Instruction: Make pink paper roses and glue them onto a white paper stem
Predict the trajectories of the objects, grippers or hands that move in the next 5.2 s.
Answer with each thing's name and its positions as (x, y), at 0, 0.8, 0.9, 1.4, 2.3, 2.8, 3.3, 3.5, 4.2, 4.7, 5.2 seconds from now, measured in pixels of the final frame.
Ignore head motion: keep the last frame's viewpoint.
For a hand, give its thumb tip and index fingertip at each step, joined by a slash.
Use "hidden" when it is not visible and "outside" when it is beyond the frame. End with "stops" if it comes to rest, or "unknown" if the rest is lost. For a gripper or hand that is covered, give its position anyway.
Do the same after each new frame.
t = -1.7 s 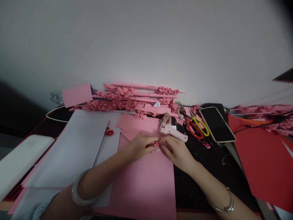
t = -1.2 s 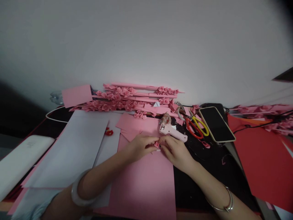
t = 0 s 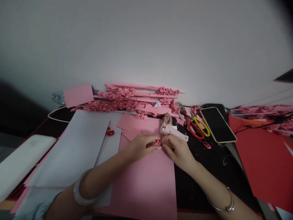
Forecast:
small pink paper rose: (158, 143) (159, 143) (159, 142) (159, 142) (161, 143) (161, 143) (160, 141) (159, 139) (140, 116) stops
left hand: (159, 146)/(161, 143) (159, 145)/(161, 143) (159, 145)/(161, 143) (158, 145)/(161, 142) (160, 147)/(164, 141) (160, 147)/(164, 140) (160, 144)/(164, 140) (159, 142)/(163, 137) (141, 116)/(139, 106) (132, 125)/(134, 113) unknown
right hand: (164, 144)/(162, 144) (166, 143)/(163, 143) (165, 143)/(163, 143) (166, 144)/(163, 144) (166, 145)/(163, 144) (167, 145)/(164, 144) (166, 144)/(162, 143) (167, 144)/(162, 139) (170, 143)/(165, 136) (170, 143)/(165, 138) (171, 143)/(165, 139)

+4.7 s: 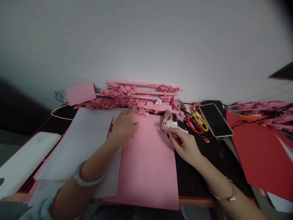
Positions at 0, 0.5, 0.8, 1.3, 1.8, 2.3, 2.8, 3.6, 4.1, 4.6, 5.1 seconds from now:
pink hot glue gun: (170, 124) (170, 124) (170, 124) (170, 124) (170, 124) (171, 125) (178, 123) (190, 123) (178, 137) (197, 129) (218, 119)
rolled white paper stem: hidden hidden hidden (131, 110) (131, 110) (132, 112) (139, 115) (143, 126) (141, 114) (139, 111) (168, 105)
pink paper strip: (162, 108) (162, 108) (162, 108) (162, 108) (162, 108) (162, 108) (162, 108) (162, 108) (156, 122) (152, 116) (178, 103)
small pink paper square: hidden hidden (137, 124) (137, 118) (136, 124) stops
right hand: (172, 137)/(166, 132) (172, 137)/(166, 133) (172, 137)/(166, 133) (172, 137)/(166, 134) (178, 131)/(175, 124) (177, 132)/(177, 121) (184, 132)/(180, 120) (193, 139)/(186, 131) (188, 146)/(177, 134) unknown

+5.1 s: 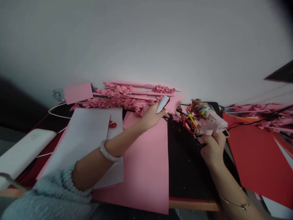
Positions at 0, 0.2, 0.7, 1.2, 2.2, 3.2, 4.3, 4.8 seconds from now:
pink hot glue gun: (211, 119) (207, 120) (190, 124) (188, 129) (188, 141) (172, 130) stops
rolled white paper stem: (162, 105) (158, 108) (146, 126) (154, 135) (155, 139) (146, 134) (156, 158) (156, 159)
left hand: (166, 112)/(167, 107) (163, 111)/(163, 107) (148, 124)/(155, 132) (151, 136)/(158, 134) (149, 142)/(158, 135) (145, 137)/(141, 142) (156, 160)/(155, 167) (154, 161)/(150, 163)
right hand: (199, 135)/(199, 127) (198, 136)/(197, 129) (183, 133)/(181, 131) (177, 136)/(172, 135) (176, 146)/(174, 145) (177, 138)/(178, 127) (163, 163)/(157, 155) (164, 167)/(157, 155)

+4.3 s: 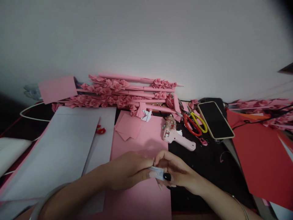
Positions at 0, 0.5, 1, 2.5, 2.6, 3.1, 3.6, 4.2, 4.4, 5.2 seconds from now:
rolled white paper stem: (156, 172) (157, 173) (157, 172) (154, 164) (153, 162) (154, 168) (155, 170) stops
left hand: (156, 174)/(155, 180) (154, 173)/(148, 173) (152, 172)/(148, 170) (152, 164)/(144, 168) (152, 164)/(143, 168) (155, 172)/(143, 172) (155, 173)/(143, 172) (152, 171)/(143, 171) (152, 172)/(143, 171) (154, 170)/(143, 175)
right hand: (165, 179)/(157, 166) (167, 185)/(157, 165) (163, 178)/(158, 166) (167, 166)/(158, 162) (171, 165)/(160, 157) (166, 178)/(162, 175) (164, 178)/(162, 176) (164, 177)/(161, 175) (160, 175)/(161, 180) (160, 177)/(158, 182)

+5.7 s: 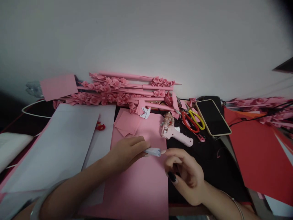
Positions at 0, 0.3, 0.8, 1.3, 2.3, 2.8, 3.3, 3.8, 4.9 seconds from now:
pink hot glue gun: (173, 132) (173, 132) (173, 132) (173, 132) (173, 132) (173, 132) (173, 132) (170, 130) (168, 140)
rolled white paper stem: (152, 152) (153, 151) (152, 154) (154, 160) (154, 155) (154, 157) (150, 149) (143, 135) (141, 137)
left hand: (147, 152)/(147, 151) (146, 148)/(149, 147) (149, 153)/(144, 153) (151, 160)/(147, 160) (151, 156)/(152, 153) (147, 157)/(144, 159) (146, 150)/(150, 147) (141, 137)/(146, 135) (141, 139)/(136, 149)
right hand: (170, 174)/(165, 154) (168, 176)/(162, 151) (164, 171)/(158, 159) (160, 164)/(163, 175) (162, 158)/(163, 162) (157, 157)/(157, 160) (172, 142)/(172, 146) (176, 138)/(174, 126) (169, 146)/(170, 151)

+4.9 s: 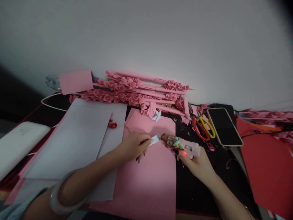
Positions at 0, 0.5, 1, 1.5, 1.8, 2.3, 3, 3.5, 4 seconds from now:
pink hot glue gun: (181, 146) (181, 146) (181, 145) (182, 145) (181, 146) (188, 139) (175, 128) (167, 127) (169, 125)
rolled white paper stem: (154, 140) (154, 140) (154, 139) (154, 139) (155, 140) (153, 134) (132, 144) stops
left hand: (152, 141)/(146, 150) (151, 141)/(146, 150) (151, 141)/(146, 151) (152, 141)/(147, 151) (151, 141)/(146, 152) (148, 136)/(145, 144) (163, 148)/(167, 139) (170, 142)/(174, 137) (171, 142)/(170, 146)
right hand: (179, 151)/(179, 156) (179, 151)/(180, 156) (175, 154)/(173, 149) (176, 151)/(173, 144) (176, 151)/(172, 145) (183, 147)/(180, 144) (173, 142)/(176, 120) (165, 146)/(173, 120) (242, 111)/(238, 112)

